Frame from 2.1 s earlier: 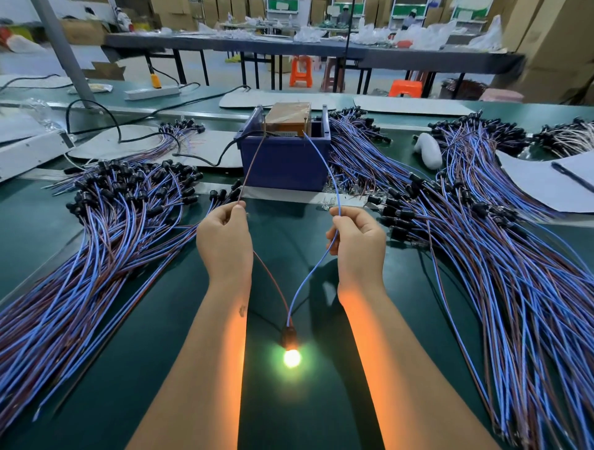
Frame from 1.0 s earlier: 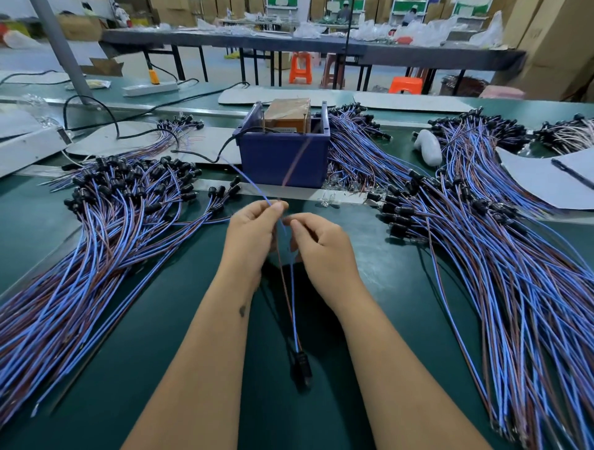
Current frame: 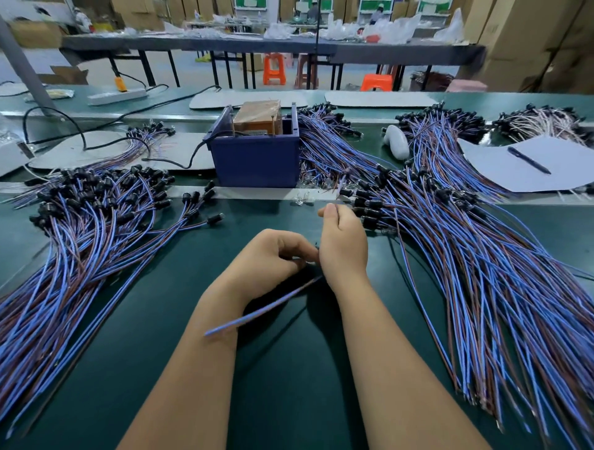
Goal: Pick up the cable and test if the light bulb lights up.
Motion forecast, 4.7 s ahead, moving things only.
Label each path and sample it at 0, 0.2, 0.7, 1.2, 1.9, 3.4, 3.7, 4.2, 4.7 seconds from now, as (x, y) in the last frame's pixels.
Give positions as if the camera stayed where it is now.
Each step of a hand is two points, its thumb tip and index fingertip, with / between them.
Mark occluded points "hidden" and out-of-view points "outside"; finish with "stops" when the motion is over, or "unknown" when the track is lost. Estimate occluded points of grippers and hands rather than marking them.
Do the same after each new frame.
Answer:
blue and brown cable with bulb: (317, 276) (327, 265) (453, 260) hidden hidden hidden hidden hidden hidden
blue and brown cable with bulb: hidden hidden hidden hidden (128, 263) (269, 204) (277, 208) (296, 242) (298, 239)
left hand: (293, 269)/(320, 264) (305, 262)/(321, 259) (313, 253)/(324, 256) (211, 234)/(203, 207) (192, 211)/(191, 202) (252, 206)/(266, 194) (264, 201)/(269, 201) (239, 207)/(254, 202) (234, 208)/(249, 204)
right hand: (333, 204)/(320, 214) (326, 207)/(319, 224) (415, 186)/(415, 195) (269, 244)/(269, 234) (271, 240)/(265, 237) (271, 213)/(262, 218) (277, 216)/(262, 221) (292, 210)/(276, 203) (303, 213)/(299, 192)

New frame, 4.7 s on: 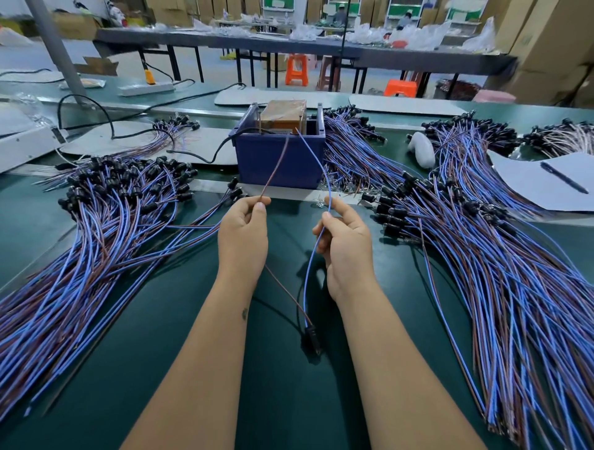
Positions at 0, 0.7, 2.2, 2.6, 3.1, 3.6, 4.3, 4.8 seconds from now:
blue and brown cable with bulb: (317, 241) (317, 241) (259, 206) (344, 256) (435, 282) hidden hidden hidden
left hand: (255, 205)/(271, 202) (238, 204)/(252, 199) (249, 195)/(248, 202) (353, 264)/(352, 258) (353, 265)/(368, 264) (247, 225)/(249, 207) (254, 215)/(258, 215) (259, 209)/(262, 197)
right hand: (324, 216)/(322, 194) (331, 221)/(329, 202) (289, 213)/(276, 200) (365, 218)/(351, 219) (406, 189)/(401, 207) (337, 214)/(352, 193) (294, 234)/(292, 231) (298, 231)/(294, 229)

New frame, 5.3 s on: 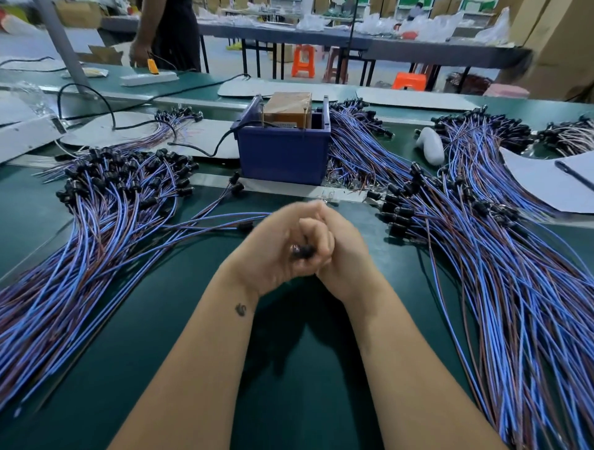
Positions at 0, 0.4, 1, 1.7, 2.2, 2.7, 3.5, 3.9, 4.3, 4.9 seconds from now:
blue and brown cable with bulb: (255, 218) (319, 224) (292, 234) (282, 235) (264, 237) (257, 243) (248, 239) (244, 241) stops
left hand: (325, 207)/(322, 256) (272, 199)/(292, 220) (290, 211)/(295, 230) (281, 208)/(297, 213) (255, 198)/(266, 194) (241, 207)/(256, 195) (227, 209)/(240, 194) (220, 211)/(232, 193) (216, 212)/(230, 195) (218, 208)/(231, 191)
right hand: (316, 202)/(284, 216) (314, 212)/(309, 203) (293, 220)/(287, 228) (314, 212)/(305, 211) (339, 211)/(333, 201) (347, 212)/(341, 200) (347, 218)/(345, 209) stops

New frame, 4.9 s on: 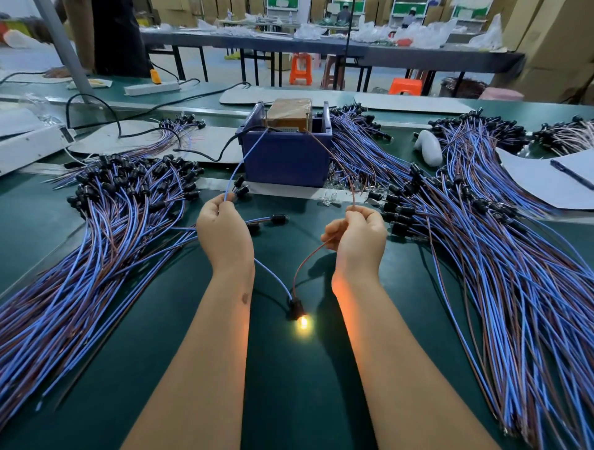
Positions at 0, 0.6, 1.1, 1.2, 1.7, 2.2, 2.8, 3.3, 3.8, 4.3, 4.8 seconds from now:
blue and brown cable with bulb: (249, 241) (289, 234) (275, 194) (293, 197) (367, 263) (490, 271) hidden hidden hidden hidden hidden
blue and brown cable with bulb: (184, 228) (184, 228) (184, 228) (184, 228) (184, 228) (184, 228) (185, 229) (187, 231) (190, 232) (224, 224) (329, 225)
left hand: (224, 210)/(237, 194) (289, 198)/(295, 203) (268, 195)/(268, 194) (284, 202)/(285, 200) (348, 252)/(364, 244) (351, 252)/(367, 255) (259, 226)/(261, 203) (249, 219)/(255, 205) (262, 230)/(269, 206) (268, 186)/(297, 190) (342, 226)/(353, 275)
right hand: (349, 219)/(346, 209) (298, 213)/(282, 207) (302, 212)/(302, 184) (323, 197)/(318, 184) (371, 205)/(353, 212) (462, 196)/(467, 206) (304, 231)/(309, 221) (304, 229)/(295, 230) (302, 229)/(292, 233) (312, 221)/(297, 223) (319, 211)/(316, 204)

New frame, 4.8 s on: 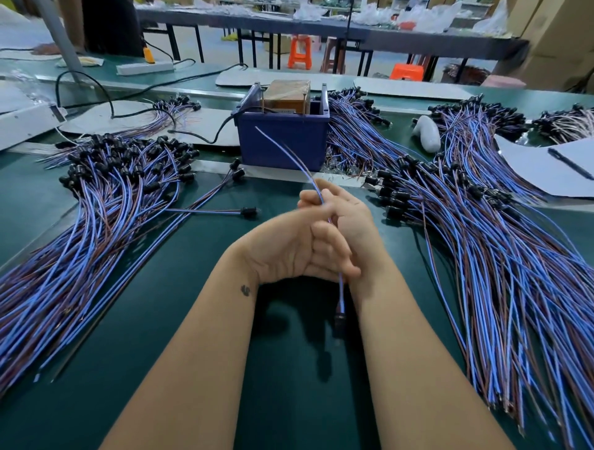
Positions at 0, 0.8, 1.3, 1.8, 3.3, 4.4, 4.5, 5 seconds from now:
blue and brown cable with bulb: (325, 206) (300, 210) (273, 220) (274, 222) (265, 227) (296, 218) (289, 213) (325, 191)
left hand: (339, 207)/(348, 255) (299, 190)/(310, 190) (267, 192)/(280, 196) (266, 189)/(278, 192) (257, 188)/(267, 189) (294, 184)/(303, 191) (282, 178)/(290, 183) (317, 199)/(321, 197)
right hand: (316, 193)/(313, 185) (296, 199)/(297, 196) (316, 194)/(310, 199) (317, 195)/(311, 201) (320, 195)/(313, 201) (296, 196)/(285, 194) (299, 196)/(282, 188) (345, 180)/(326, 181)

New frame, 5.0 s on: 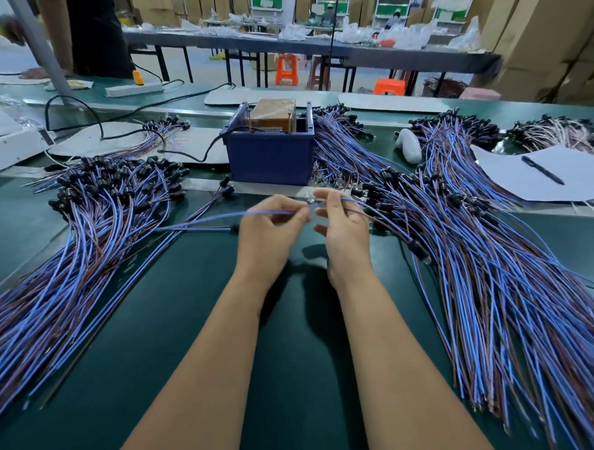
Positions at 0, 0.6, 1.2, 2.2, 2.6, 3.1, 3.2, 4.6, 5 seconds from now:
blue and brown cable with bulb: (311, 206) (471, 270) hidden hidden hidden hidden hidden hidden hidden
blue and brown cable with bulb: (160, 229) (160, 229) (165, 228) (335, 233) (314, 215) (297, 224) (296, 227) (311, 234) (311, 236)
left hand: (305, 213)/(308, 211) (352, 255)/(366, 254) (239, 229)/(232, 214) (320, 235)/(318, 276) (278, 204)/(294, 205) (283, 212)/(298, 212) (277, 212)/(292, 215) (239, 206)/(256, 203) (235, 207)/(250, 200)
right hand: (331, 194)/(313, 195) (435, 207)/(442, 220) (305, 211)/(311, 195) (337, 204)/(327, 197) (303, 205)/(294, 206) (296, 213)/(285, 212) (299, 213)/(289, 212) (320, 212)/(314, 204) (320, 213)/(314, 203)

